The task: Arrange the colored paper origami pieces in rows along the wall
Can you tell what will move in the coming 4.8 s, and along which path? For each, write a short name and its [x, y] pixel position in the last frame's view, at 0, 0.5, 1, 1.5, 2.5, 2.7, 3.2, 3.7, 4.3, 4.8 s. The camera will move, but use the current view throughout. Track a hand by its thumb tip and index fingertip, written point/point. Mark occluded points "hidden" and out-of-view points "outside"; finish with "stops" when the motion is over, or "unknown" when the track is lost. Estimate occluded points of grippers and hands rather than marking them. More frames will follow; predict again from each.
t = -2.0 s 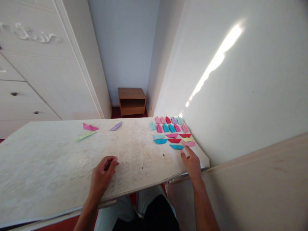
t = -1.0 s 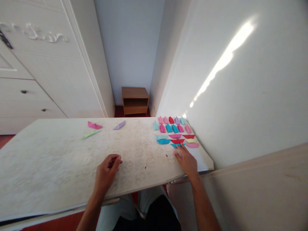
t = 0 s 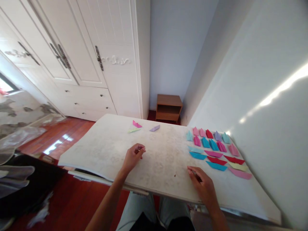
pale green paper boat: [135, 130] [134, 131] [144, 132] [202, 159] [196, 161] stops
left hand: [145, 149]/[144, 149] [126, 133]/[129, 133] [135, 133]/[136, 135] [192, 153]/[186, 159] [192, 162]/[187, 156] [192, 163]/[187, 157] [192, 160]/[188, 154] [147, 155]/[144, 158] [136, 153]/[135, 156] [136, 152]/[135, 156]
right hand: [190, 172]/[188, 168] [192, 173]/[189, 169] [192, 172]/[189, 170] [192, 172]/[188, 170] [195, 170]/[191, 167] [195, 170]/[190, 168] [194, 169]/[190, 167] [190, 170]/[188, 168] [155, 134]/[156, 128] [153, 130]/[157, 130]

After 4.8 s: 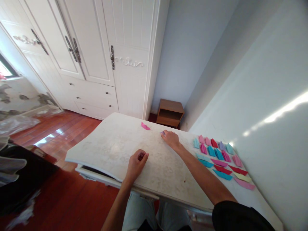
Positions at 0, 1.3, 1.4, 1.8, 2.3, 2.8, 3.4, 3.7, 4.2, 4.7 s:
lavender paper boat: [163, 133] [192, 161] [198, 164] [244, 191] [249, 193] [249, 192] [246, 190] [245, 189] [246, 189] [251, 192]
left hand: [148, 154]/[146, 157] [150, 154]/[145, 155] [150, 154]/[145, 155] [156, 160]/[150, 159] [168, 172]/[165, 161] [167, 174]/[165, 162] [167, 174]/[165, 162] stops
right hand: [162, 134]/[165, 134] [204, 163]/[201, 167] [210, 167]/[207, 170] [257, 194]/[254, 199] [265, 195]/[264, 195] [261, 195]/[263, 192] [244, 194]/[242, 187] [243, 193]/[243, 187] [243, 193]/[244, 187] [219, 180]/[214, 176]

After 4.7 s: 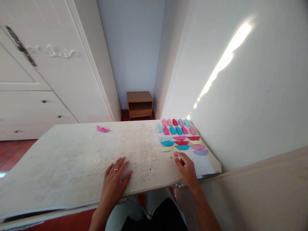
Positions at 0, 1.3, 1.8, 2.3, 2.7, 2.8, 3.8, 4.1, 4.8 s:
magenta paper boat: [103, 130] [105, 132] [104, 136] [103, 141] [121, 139] [126, 141] [178, 153] [189, 154] [185, 156]
left hand: [129, 172]/[128, 162] [101, 130]/[100, 131] [104, 133]/[102, 132] [104, 137]/[102, 136] [113, 140]/[113, 139] [119, 143]/[118, 140] [172, 149]/[167, 147] [188, 155]/[182, 153] [180, 154]/[181, 153]
right hand: [176, 157]/[174, 154] [144, 166]/[141, 165] [144, 169]/[141, 168] [144, 168]/[141, 168] [144, 169]/[141, 169] [144, 169]/[141, 169] [149, 169]/[144, 167] [144, 169]/[139, 167] [144, 169]/[139, 162]

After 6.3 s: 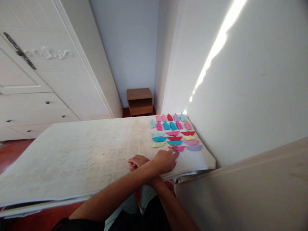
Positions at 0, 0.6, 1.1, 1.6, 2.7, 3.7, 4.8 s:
left hand: [176, 163]/[178, 153] [176, 162]/[178, 152] [135, 150]/[139, 148] [113, 158]/[118, 157] stops
right hand: [130, 168]/[127, 163] [130, 170]/[127, 163] [132, 164]/[127, 161] [131, 161]/[129, 162] [131, 155]/[130, 156] [131, 156]/[129, 157] [131, 157]/[128, 157]

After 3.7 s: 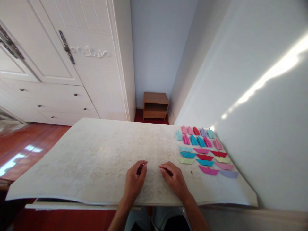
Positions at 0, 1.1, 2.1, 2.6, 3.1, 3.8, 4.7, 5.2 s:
right hand: [162, 169]/[159, 169] [162, 170]/[158, 169] [162, 173]/[158, 170] [162, 173]/[158, 172] [162, 173]/[158, 172] [162, 173]/[158, 172] [207, 135]/[210, 131] [190, 132]/[190, 126]

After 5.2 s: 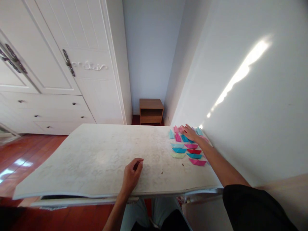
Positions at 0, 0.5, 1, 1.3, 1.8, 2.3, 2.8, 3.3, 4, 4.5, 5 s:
pale green paper boat: [179, 155] [179, 155] [179, 155] [181, 160] [181, 168] [179, 169] stops
magenta paper boat: [197, 162] [197, 162] [197, 162] [198, 168] [198, 171] hidden hidden hidden hidden hidden hidden
blue paper boat: [194, 156] [194, 156] [194, 156] [194, 162] [195, 167] hidden hidden hidden hidden hidden hidden
blue paper boat: [180, 150] [180, 150] [180, 150] [182, 156] [180, 162] [178, 163] [175, 164] [173, 162] stops
light pink paper boat: [176, 130] [176, 130] hidden hidden hidden [167, 140] [169, 140] [161, 134] stops
pale blue paper boat: [171, 134] [171, 134] [170, 134] [169, 137] [164, 143] [163, 147] hidden hidden hidden hidden hidden
magenta paper boat: [178, 138] [178, 138] [176, 140] [176, 146] [172, 151] [172, 150] [169, 152] [164, 149] [165, 151] [166, 153] [163, 156]
blue paper boat: [184, 139] [184, 139] [184, 139] [184, 139] [184, 139] [184, 139] [175, 149] [167, 146] [167, 144] [178, 148] [173, 151]
pale blue paper boat: [178, 146] [178, 146] [178, 146] [179, 151] [176, 157] [176, 158] [173, 160] [168, 162] [168, 162] [168, 162] [167, 160]
pink paper boat: [191, 146] [189, 149] [189, 149] [189, 150] [189, 152] [189, 155] [180, 150] hidden hidden hidden hidden
red paper boat: [194, 151] [194, 151] [192, 155] [193, 158] [193, 158] [193, 159] hidden hidden hidden hidden hidden
left hand: [142, 162]/[143, 161] [142, 163]/[143, 162] [142, 163]/[143, 162] [142, 163]/[143, 161] [143, 163]/[143, 162] [166, 153]/[163, 143] [170, 158]/[169, 146] [169, 153]/[168, 143] [167, 150]/[166, 140] [172, 157]/[170, 147] [164, 165]/[167, 154]
right hand: [181, 131]/[182, 126] [180, 139]/[178, 133] [173, 135]/[172, 131] [172, 141]/[171, 134] [167, 147]/[164, 140] [185, 159]/[188, 148] [178, 159]/[180, 146] [167, 150]/[167, 143] [170, 149]/[169, 146] [189, 152]/[191, 147] [175, 156]/[176, 149]

